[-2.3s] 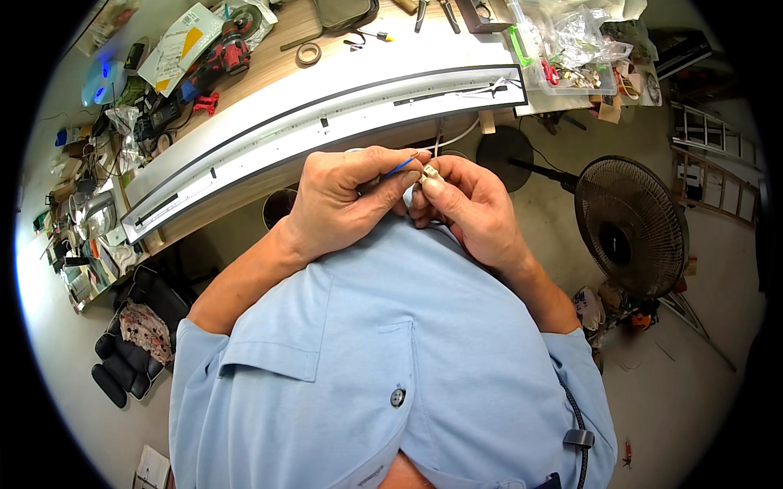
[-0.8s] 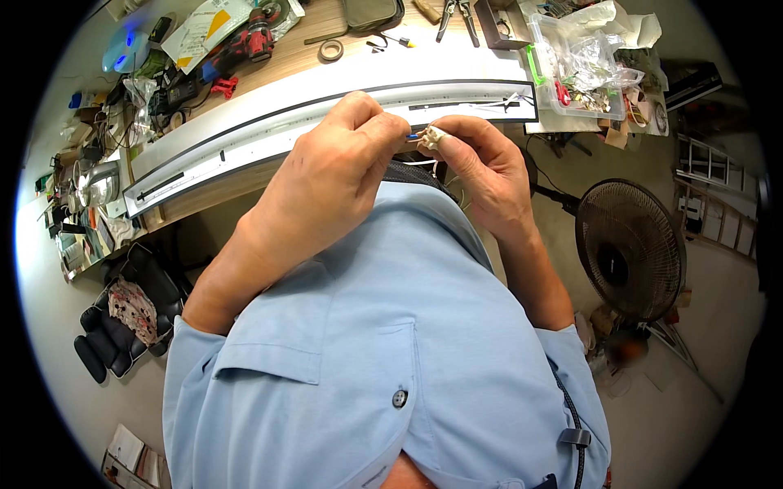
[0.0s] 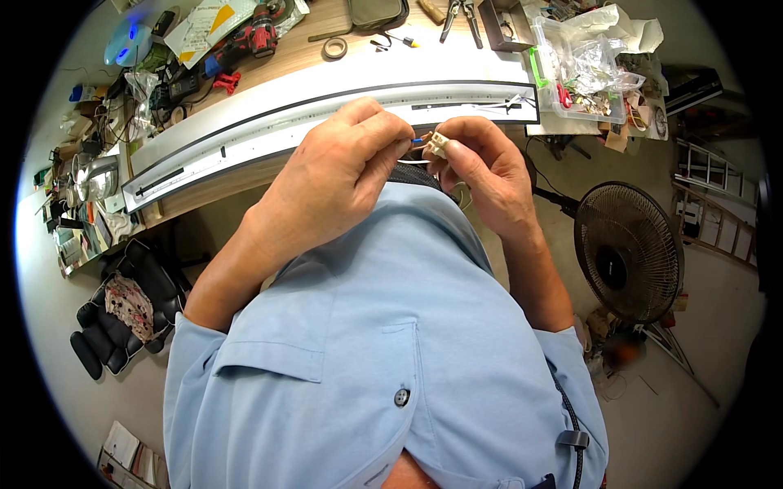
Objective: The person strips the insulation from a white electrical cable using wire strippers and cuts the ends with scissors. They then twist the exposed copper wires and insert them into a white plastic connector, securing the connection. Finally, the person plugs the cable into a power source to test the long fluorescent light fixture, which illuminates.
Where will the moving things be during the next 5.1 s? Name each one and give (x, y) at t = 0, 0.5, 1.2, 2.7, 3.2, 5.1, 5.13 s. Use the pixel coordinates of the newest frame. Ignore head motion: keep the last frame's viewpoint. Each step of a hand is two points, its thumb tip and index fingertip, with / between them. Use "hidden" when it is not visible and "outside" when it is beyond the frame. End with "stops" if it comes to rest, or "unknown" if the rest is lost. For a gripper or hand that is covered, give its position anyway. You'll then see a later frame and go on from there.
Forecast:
white cable with blue and brown wires: (416, 142) (419, 154) (421, 162) (407, 169) (407, 151) (391, 158) (391, 158)
white plastic wire connector: (437, 145) hidden hidden hidden (431, 165) (440, 160) (441, 160)
left hand: (399, 148)/(408, 138) (404, 159)/(410, 150) (423, 169)/(427, 169) (398, 171)/(398, 182) (403, 152)/(405, 155) (418, 156)/(422, 159) (418, 157)/(421, 159)
right hand: (449, 146)/(433, 134) (441, 152)/(429, 144) (435, 161)/(433, 153) (416, 177)/(417, 168) (436, 178)/(427, 167) (451, 156)/(436, 156) (451, 156)/(436, 156)

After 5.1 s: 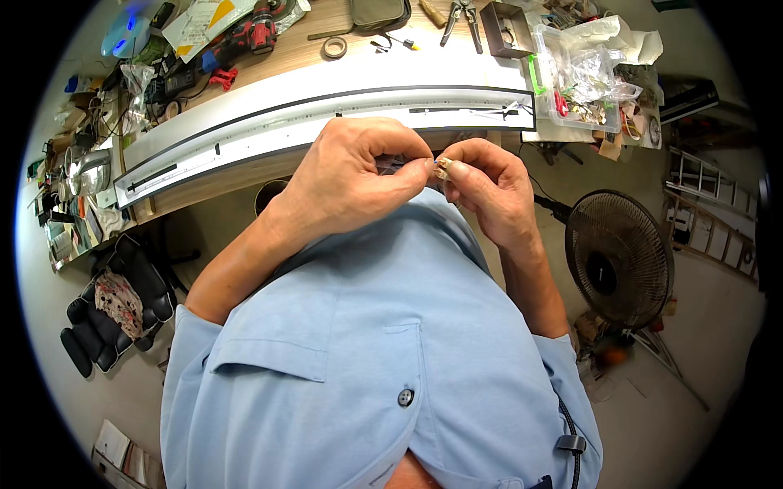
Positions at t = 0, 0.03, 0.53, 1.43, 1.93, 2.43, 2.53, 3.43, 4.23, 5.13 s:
white cable with blue and brown wires: (394, 165) (394, 165) (397, 161) (381, 152) (384, 144) (373, 149) (374, 151) (405, 121) (395, 113) (389, 117)
white plastic wire connector: (442, 169) (443, 169) (434, 172) (426, 166) (424, 154) (416, 157) (415, 160) (434, 134) (443, 130) (443, 135)
thin brownish power cord: hidden hidden hidden hidden (456, 204) (458, 199) (459, 198) (462, 189) (458, 187) (456, 197)
left hand: (422, 165)/(425, 167) (422, 165)/(424, 167) (419, 167)/(414, 169) (413, 159)/(408, 163) (403, 145)/(403, 152) (407, 146)/(410, 156) (407, 148)/(409, 158) (398, 127)/(408, 121) (417, 145)/(429, 136) (414, 133)/(427, 133)
right hand: (453, 165)/(438, 165) (453, 165)/(438, 164) (443, 170)/(431, 170) (435, 162)/(423, 164) (432, 151)/(418, 153) (424, 155)/(413, 156) (424, 156)/(413, 158) (454, 145)/(440, 134) (454, 139)/(443, 124) (453, 146)/(443, 136)

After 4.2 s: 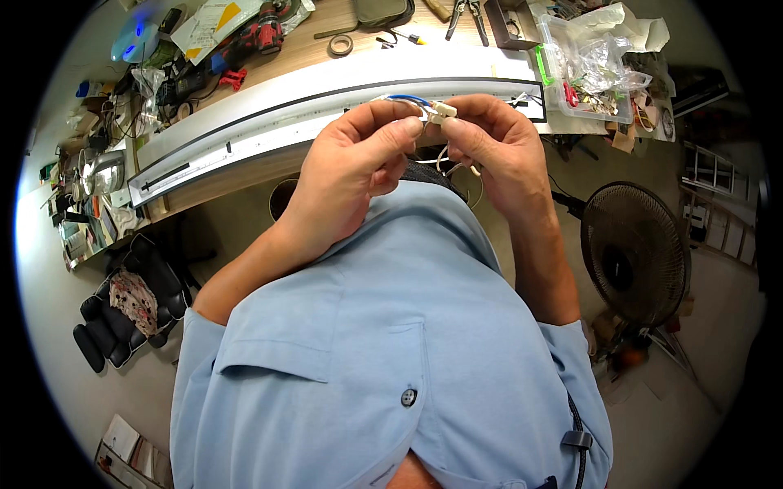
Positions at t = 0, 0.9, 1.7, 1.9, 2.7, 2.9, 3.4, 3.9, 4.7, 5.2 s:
white cable with blue and brown wires: (390, 98) (386, 102) (383, 100) (383, 103) (383, 95) (383, 90) (386, 78) (374, 86) (404, 133) (405, 141)
white plastic wire connector: (442, 114) (442, 119) (423, 127) (419, 142) (413, 140) (411, 134) (410, 124) (414, 124) (426, 137) (422, 142)
thin brownish power cord: (460, 171) (458, 182) hidden hidden (435, 177) (433, 174) (422, 167) (428, 161) (461, 179) (469, 183)
left hand: (413, 127)/(427, 120) (412, 117)/(426, 117) (411, 121)/(419, 125) (409, 131)/(412, 133) (402, 137)/(402, 139) (400, 132)/(401, 134) (406, 135)/(411, 119) (394, 138)/(393, 125) (394, 140)/(404, 130) (395, 149)/(401, 142)
right hand: (453, 122)/(442, 109) (452, 129)/(443, 120) (429, 129)/(424, 121) (432, 134)/(427, 130) (418, 131)/(421, 136) (415, 123)/(417, 129) (421, 105)/(417, 113) (426, 124)/(415, 112) (436, 126)/(437, 121) (430, 127)/(434, 122)

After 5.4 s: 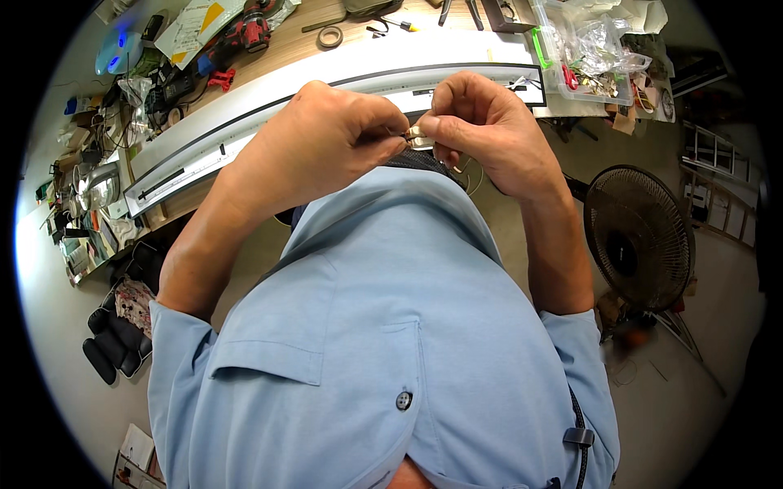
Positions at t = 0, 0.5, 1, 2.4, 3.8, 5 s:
white plastic wire connector: (421, 137) (419, 130) (417, 137) (413, 131) (418, 144) (403, 137)
left hand: (395, 146)/(399, 135) (396, 140)/(397, 131) (391, 140)/(393, 134) (406, 148)/(397, 154) (397, 145)/(395, 146) (391, 133)/(391, 146)
right hand: (425, 122)/(434, 118) (426, 117)/(430, 115) (422, 124)/(414, 125) (419, 134)/(408, 131) (424, 143)/(414, 141) (412, 126)/(402, 136)

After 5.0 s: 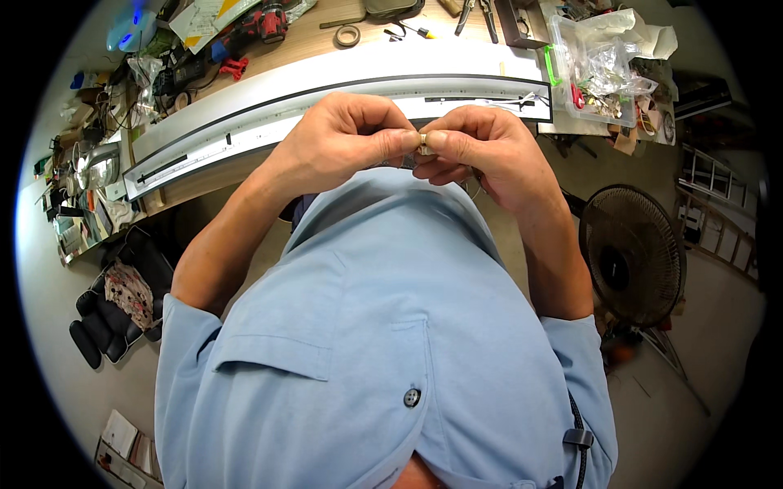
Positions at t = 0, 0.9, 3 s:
white cable with blue and brown wires: (411, 144) (402, 120) (585, 163)
white plastic wire connector: (425, 144) (444, 126) (696, 139)
thin brownish power cord: (475, 191) (480, 146) hidden
left hand: (414, 139)/(411, 151) (442, 64)/(457, 78) (483, 223)/(501, 211)
right hand: (435, 135)/(422, 143) (494, 165)/(497, 169) unknown

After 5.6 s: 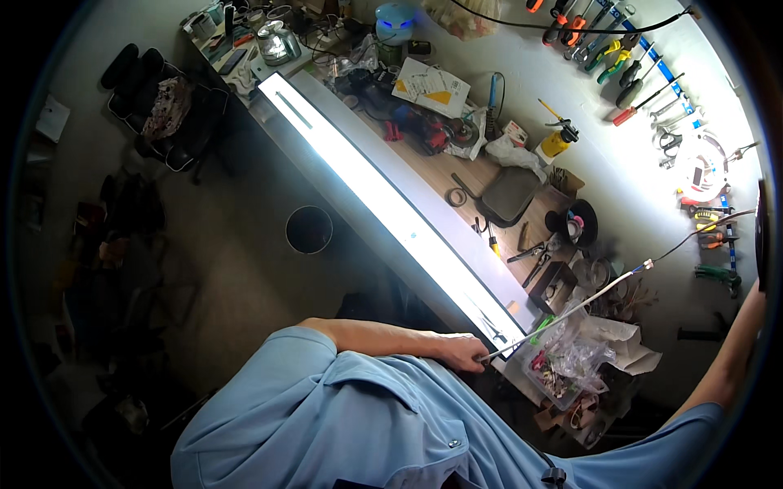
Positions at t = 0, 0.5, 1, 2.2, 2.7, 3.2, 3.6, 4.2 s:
white cable with blue and brown wires: (565, 314) (537, 293) (515, 263) stops
white plastic wire connector: (647, 264) (641, 264) (638, 251) stops
left hand: (481, 370)/(480, 365) (463, 358)/(463, 336) (406, 307)/(404, 295) (305, 327)/(308, 328) (241, 313)/(244, 309) (182, 274)/(191, 271) (195, 206)/(203, 200) (228, 78)/(219, 66)

